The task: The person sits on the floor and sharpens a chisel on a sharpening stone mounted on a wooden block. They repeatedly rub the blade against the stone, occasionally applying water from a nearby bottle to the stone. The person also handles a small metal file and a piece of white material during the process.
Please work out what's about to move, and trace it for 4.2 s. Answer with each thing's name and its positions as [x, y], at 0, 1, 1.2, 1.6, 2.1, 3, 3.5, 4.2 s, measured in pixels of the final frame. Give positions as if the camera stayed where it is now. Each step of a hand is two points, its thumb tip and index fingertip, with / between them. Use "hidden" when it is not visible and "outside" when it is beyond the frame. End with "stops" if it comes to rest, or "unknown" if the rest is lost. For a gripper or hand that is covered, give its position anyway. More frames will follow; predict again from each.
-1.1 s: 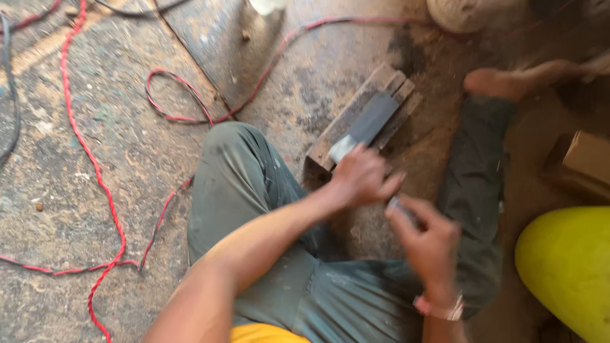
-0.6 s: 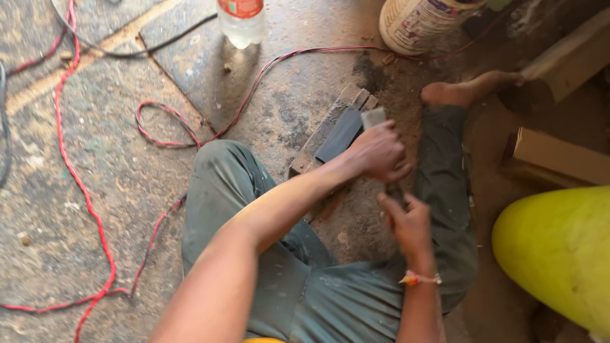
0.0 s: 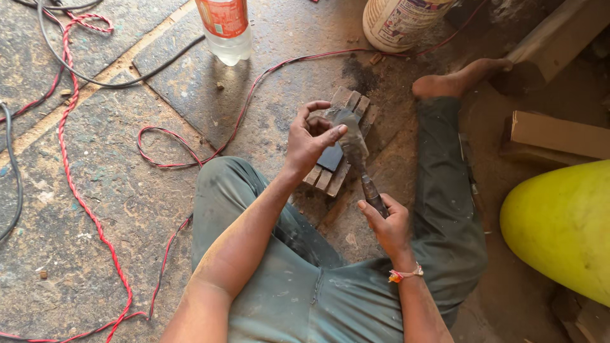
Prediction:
wide metal chisel with dark handle: [360, 166] [348, 174] [348, 176] [386, 164] [401, 165] [375, 168] [353, 172] [340, 179]
gray rectangular sharpening stone: [335, 145] [335, 145] [335, 145] [335, 145] [332, 140] [338, 138] [340, 132] [340, 132]
left hand: [343, 129]/[328, 105] [330, 121]/[323, 112] [331, 124]/[326, 113] [315, 110]/[312, 109] [350, 120]/[338, 90] [326, 166]/[314, 139] [342, 182]/[342, 134] [333, 200]/[335, 156]
right hand: [361, 203]/[368, 213] [354, 209]/[361, 214] [354, 209]/[362, 213] [380, 198]/[378, 195] [375, 189]/[382, 193] [367, 188]/[371, 196] [352, 192]/[362, 190] [337, 177]/[338, 160]

